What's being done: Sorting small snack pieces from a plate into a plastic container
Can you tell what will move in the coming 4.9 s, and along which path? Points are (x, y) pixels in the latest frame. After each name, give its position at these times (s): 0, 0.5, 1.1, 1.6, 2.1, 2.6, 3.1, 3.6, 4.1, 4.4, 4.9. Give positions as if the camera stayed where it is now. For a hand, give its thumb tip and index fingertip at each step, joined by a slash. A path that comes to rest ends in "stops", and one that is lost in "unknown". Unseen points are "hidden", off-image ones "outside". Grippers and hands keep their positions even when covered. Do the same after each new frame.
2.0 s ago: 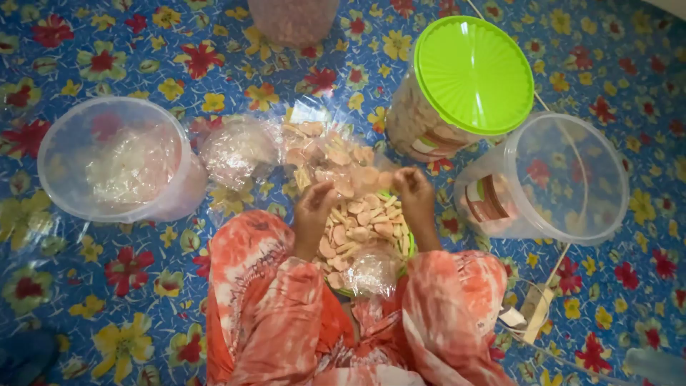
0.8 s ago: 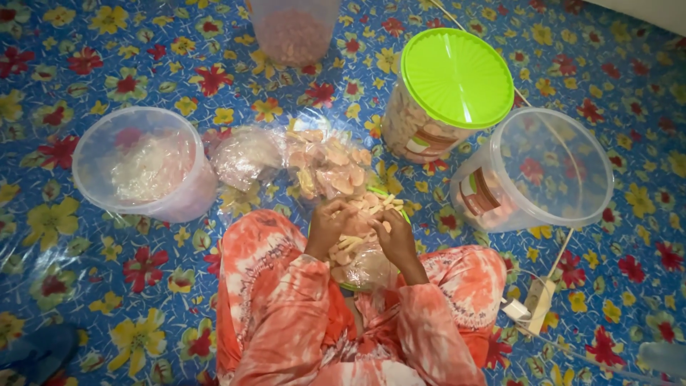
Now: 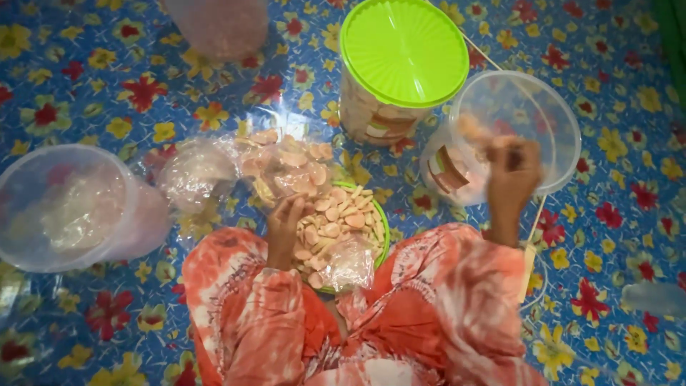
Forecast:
small clear snack packet: (475, 131) (486, 158) hidden hidden hidden hidden hidden hidden hidden hidden hidden
small clear snack packet: hidden hidden (289, 179) (289, 177) (294, 177) (303, 179) (314, 224) (315, 230) (317, 229) (396, 152) (478, 137)
left hand: (299, 200)/(304, 192) (301, 198)/(307, 192) (239, 198)/(252, 189) (236, 197)/(251, 189) (239, 196)/(255, 187) (294, 198)/(286, 187) (315, 213)/(315, 209) (315, 216)/(313, 220) (307, 209)/(316, 213) (295, 201)/(300, 193) (303, 199)/(308, 194)
right hand: (492, 142)/(493, 147) (521, 159)/(527, 155) (334, 176)/(332, 169) (312, 155)/(286, 142) (314, 156)/(313, 151) (342, 176)/(349, 154) (328, 223)/(323, 207) (327, 224)/(331, 221) (336, 217)/(339, 215) (428, 158)/(431, 159) (501, 127)/(503, 123)

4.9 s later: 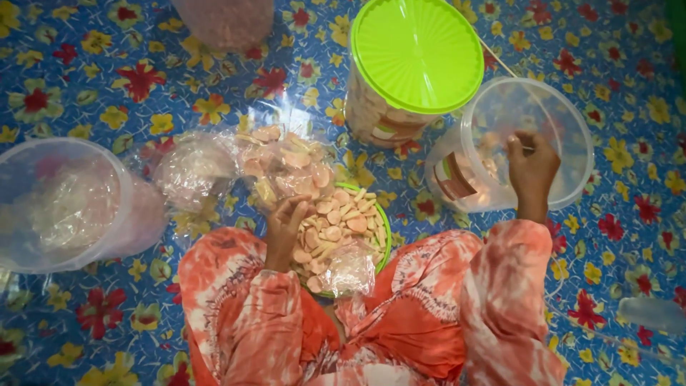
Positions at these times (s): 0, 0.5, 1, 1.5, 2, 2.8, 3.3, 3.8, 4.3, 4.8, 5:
small clear snack packet: hidden hidden (278, 174) (295, 179) (300, 191) (323, 234) (323, 231) (317, 231) (319, 230) (325, 235) (338, 233)
left hand: (304, 204)/(310, 198) (279, 202)/(285, 194) (248, 199)/(259, 191) (256, 198)/(264, 191) (307, 207)/(281, 186) (311, 223)/(298, 203) (310, 220)/(297, 198) (321, 218)/(319, 211) (316, 216)/(313, 216) (314, 217)/(316, 223) (305, 214)/(310, 206)
right hand: (513, 138)/(515, 134) (400, 136)/(401, 128) (276, 165)/(280, 150) (307, 156)/(307, 153) (315, 203)/(315, 202) (353, 217)/(351, 217) (350, 219)/(350, 200) (321, 222)/(321, 219) (322, 221)/(326, 219) (334, 223)/(336, 222) (359, 217)/(360, 213)

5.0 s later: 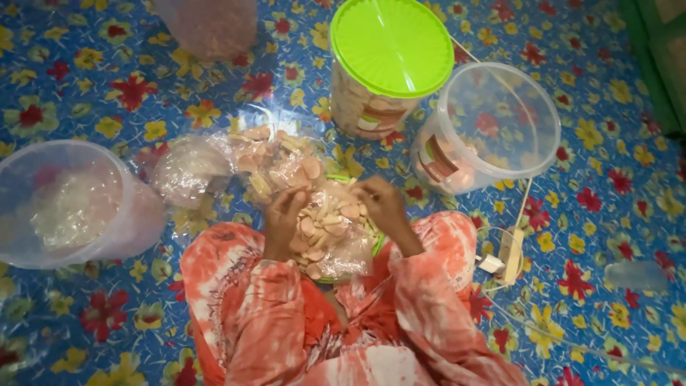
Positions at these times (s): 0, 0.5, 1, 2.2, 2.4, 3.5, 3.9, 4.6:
small clear snack packet: (334, 209) (496, 122) hidden hidden hidden hidden hidden hidden
left hand: (303, 193)/(307, 186) (296, 196)/(298, 189) (294, 192)/(297, 185) (301, 193)/(291, 182) (312, 199)/(304, 188) (323, 210)/(320, 203) (317, 205)/(315, 205) (316, 195)/(318, 198)
right hand: (353, 193)/(353, 190) (525, 114)/(530, 109) (482, 113)/(481, 105) (339, 188)/(339, 186) (347, 189)/(346, 185) (326, 210)/(327, 206) (323, 208)/(324, 205) (341, 204)/(340, 200)

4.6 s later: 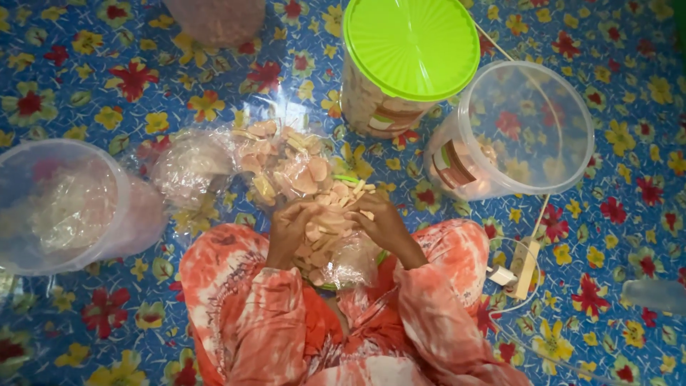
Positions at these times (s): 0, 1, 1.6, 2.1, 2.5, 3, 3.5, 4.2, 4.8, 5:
small clear snack packet: (332, 217) (494, 151) hidden hidden hidden hidden hidden hidden hidden hidden
small clear snack packet: hidden hidden (289, 180) (277, 177) (285, 180) (308, 182) (311, 221) (319, 236) (412, 164) (504, 125)
left hand: (319, 207)/(322, 210) (291, 195)/(297, 185) (242, 196)/(253, 187) (237, 198)/(250, 187) (245, 194)/(259, 185) (302, 199)/(289, 181) (322, 215)/(321, 213) (319, 221)/(319, 229) (299, 206)/(304, 197) (300, 202)/(305, 193)
right hand: (346, 217)/(345, 213) (526, 134)/(525, 122) (344, 178)/(341, 167) (294, 181)/(297, 166) (306, 180)/(310, 169) (343, 179)/(343, 175) (324, 218)/(323, 211) (334, 230)/(340, 229) (434, 165)/(433, 159) (520, 128)/(525, 124)

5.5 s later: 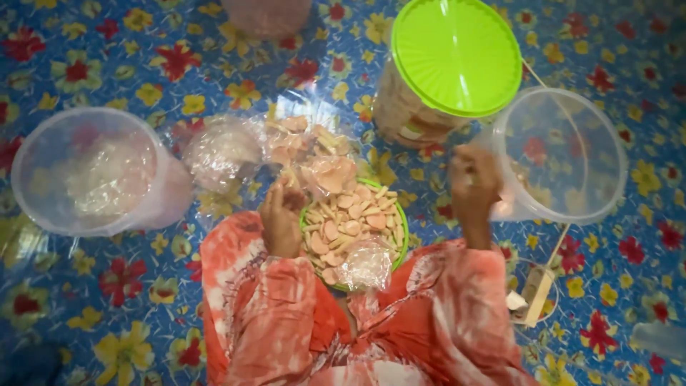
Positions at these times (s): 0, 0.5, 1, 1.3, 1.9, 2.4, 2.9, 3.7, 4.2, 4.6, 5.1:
small clear snack packet: (330, 174) (317, 168) (326, 175) (338, 199) (346, 222) (343, 226) (398, 191) hidden hidden hidden hidden
left hand: (277, 185)/(285, 179) (265, 183)/(272, 174) (286, 180)/(290, 177) (332, 194)/(320, 174) (347, 214)/(347, 210) (340, 211)/(340, 215) (320, 196)/(327, 186) (288, 183)/(294, 175) (256, 182)/(268, 172) (261, 180)/(273, 172) (300, 181)/(298, 172)
right hand: (458, 157)/(459, 150) (314, 192)/(314, 180) (354, 173)/(355, 170) (355, 190)/(357, 186) (349, 215)/(354, 210) (356, 221)/(361, 221) (419, 189)/(420, 191) (472, 156)/(479, 150) (317, 196)/(317, 178) (319, 184)/(322, 181) (366, 176)/(363, 174)

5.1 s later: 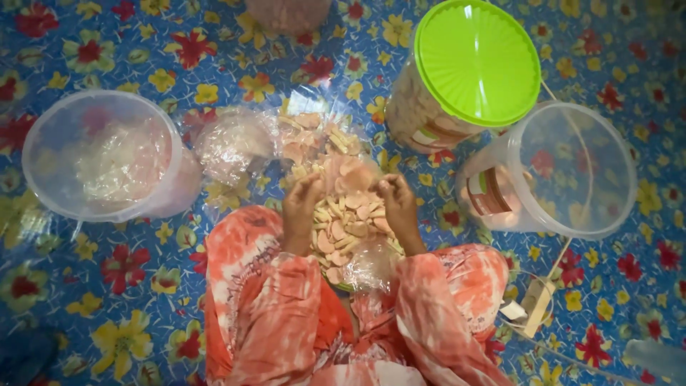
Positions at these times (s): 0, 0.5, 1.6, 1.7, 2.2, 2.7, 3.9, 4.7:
small clear snack packet: (352, 177) (351, 215) (360, 221) (367, 220) (594, 171) hidden hidden hidden
small clear snack packet: hidden hidden hidden hidden hidden (345, 172) (346, 177) (351, 221)
left hand: (319, 183)/(317, 173) (353, 206)/(351, 203) (350, 210)/(357, 214) (344, 203)/(354, 205) (335, 192)/(340, 191) (305, 184)/(310, 183) (297, 180)/(307, 176) (358, 213)/(358, 211)
right hand: (384, 182)/(381, 180) (362, 216)/(363, 208) (370, 226)/(373, 225) (387, 219)/(388, 217) (601, 194)/(607, 188) (459, 181)/(463, 173) (378, 173)/(377, 171) (366, 220)/(369, 211)

